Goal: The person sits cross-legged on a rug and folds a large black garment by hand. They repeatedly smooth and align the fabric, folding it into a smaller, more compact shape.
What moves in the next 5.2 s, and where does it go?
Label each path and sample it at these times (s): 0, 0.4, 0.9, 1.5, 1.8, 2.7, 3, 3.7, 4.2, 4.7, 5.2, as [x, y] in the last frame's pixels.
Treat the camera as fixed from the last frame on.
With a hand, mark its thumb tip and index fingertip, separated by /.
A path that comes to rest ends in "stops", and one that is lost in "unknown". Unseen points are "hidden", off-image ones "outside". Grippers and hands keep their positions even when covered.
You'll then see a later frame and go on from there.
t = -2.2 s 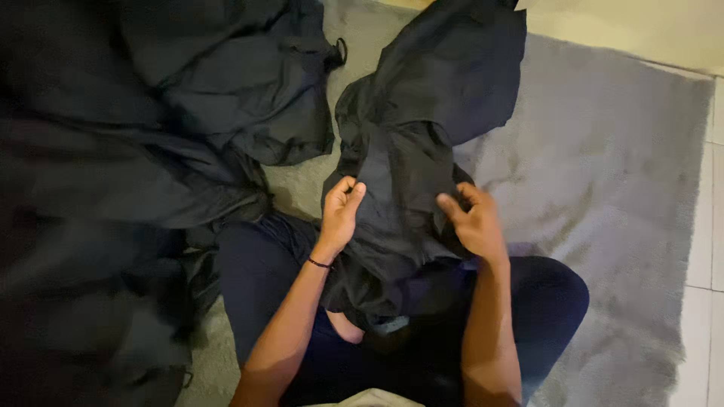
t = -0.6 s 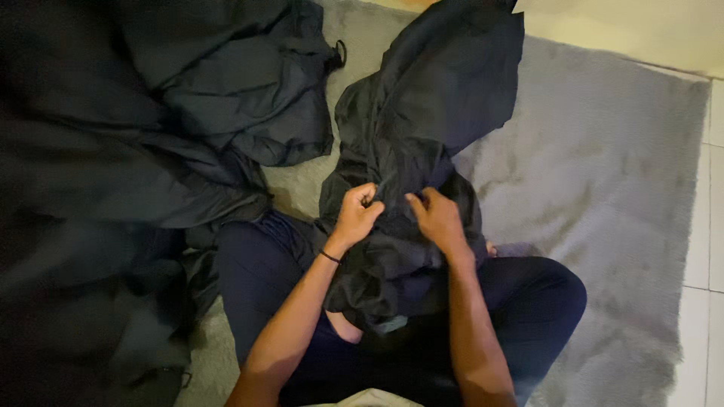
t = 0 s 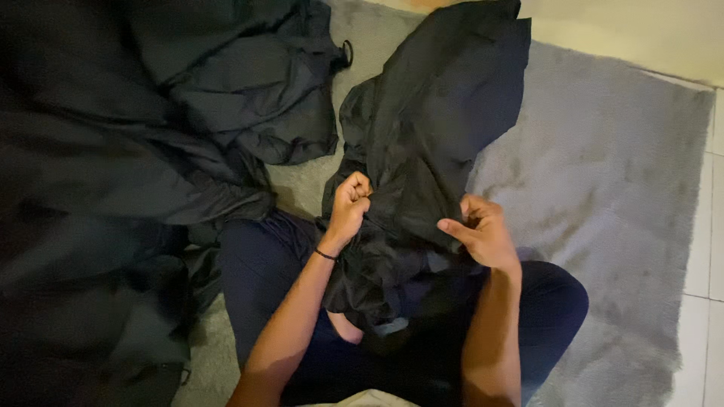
left hand: [368, 206]/[364, 194] [385, 194]/[379, 187] [377, 186]/[384, 173] [373, 204]/[369, 207] [363, 197]/[360, 180] [371, 199]/[370, 197] [375, 194]/[379, 190] [380, 180]/[375, 185] [398, 207]/[390, 194] [348, 174]/[335, 184] [345, 194]/[337, 175]
right hand: [445, 221]/[463, 228] [414, 242]/[443, 242] [441, 194]/[438, 192] [447, 205]/[454, 207] [408, 231]/[415, 233] [433, 203]/[440, 220] [408, 232]/[415, 236] [433, 213]/[454, 235] [418, 191]/[420, 188] [421, 202]/[423, 210] [413, 213]/[420, 211]

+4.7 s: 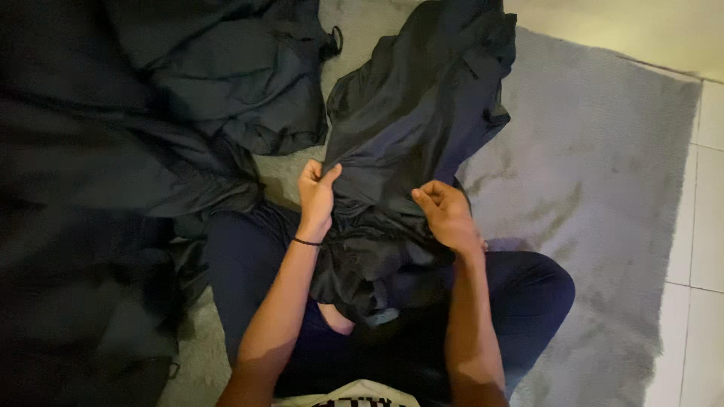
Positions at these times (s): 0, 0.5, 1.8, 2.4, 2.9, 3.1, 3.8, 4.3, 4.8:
left hand: [339, 165]/[327, 175] [337, 185]/[329, 166] [361, 167]/[357, 175] [357, 175]/[348, 184] [372, 178]/[375, 178] [364, 172]/[368, 176] [365, 172]/[367, 178] [357, 212]/[349, 220] [366, 217]/[359, 221]
right hand: [414, 193]/[416, 202] [406, 205]/[413, 202] [465, 175]/[460, 182] [437, 181]/[434, 189] [423, 185]/[427, 196] [446, 177]/[446, 191] [456, 175]/[456, 185] [403, 231]/[407, 235] [403, 194]/[414, 198]

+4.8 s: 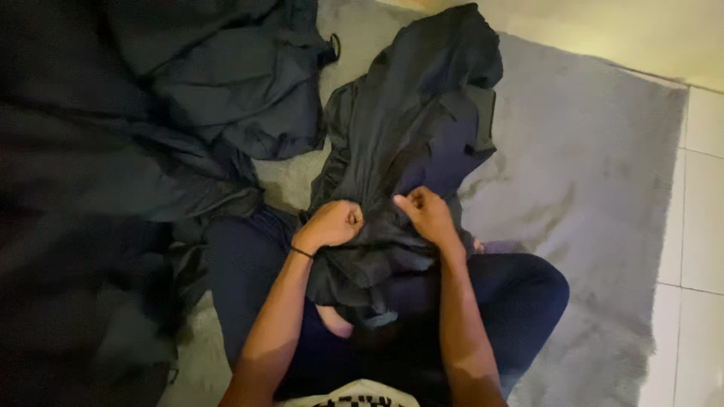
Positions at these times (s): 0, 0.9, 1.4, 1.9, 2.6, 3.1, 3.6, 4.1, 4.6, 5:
black garment: [398, 172] [395, 208] [381, 236] [384, 237] [400, 227] [389, 227] [387, 228] [388, 218] [397, 224] [389, 219]
left hand: [362, 223]/[355, 227] [380, 235]/[376, 227] [331, 278]/[304, 236] [425, 295]/[406, 225] [374, 151]/[376, 160] [387, 235]/[383, 222] [347, 199]/[340, 209] [371, 175]/[365, 186] [363, 158]/[360, 170] [370, 176]/[365, 183]
right hand: [397, 199]/[408, 204] [417, 227]/[425, 202] [406, 283]/[404, 261] [437, 254]/[433, 243] [468, 200]/[467, 190] [409, 226]/[417, 195] [406, 215]/[411, 211] [395, 226]/[407, 227] [424, 214]/[445, 232] [396, 226]/[396, 223]

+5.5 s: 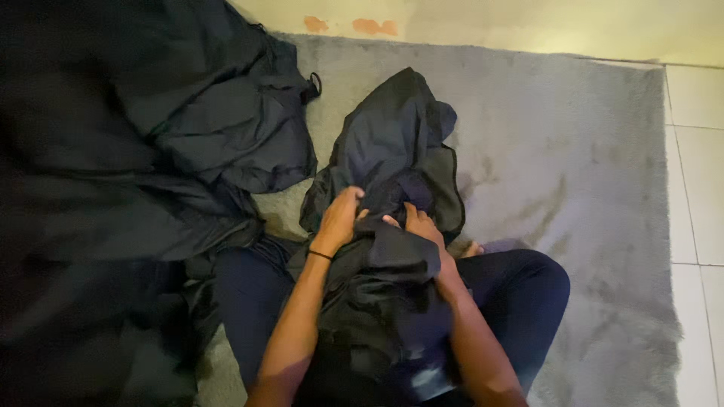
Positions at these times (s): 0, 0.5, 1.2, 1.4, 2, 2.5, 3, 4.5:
black garment: [385, 233] [383, 236] [382, 240] [383, 241] [388, 238] [403, 239] [398, 245] [398, 244]
left hand: [366, 211]/[362, 196] [392, 218]/[378, 210] [364, 191]/[373, 182] [370, 193]/[372, 179] [390, 206]/[380, 193] [404, 216]/[397, 207] [446, 226]/[435, 208] [432, 201]/[428, 206]
right hand: [390, 222]/[407, 204] [393, 208]/[403, 219] [382, 212]/[389, 199] [376, 216]/[379, 207] [431, 194]/[429, 206] [510, 184]/[503, 191] [440, 207]/[437, 201] [448, 207]/[452, 208]

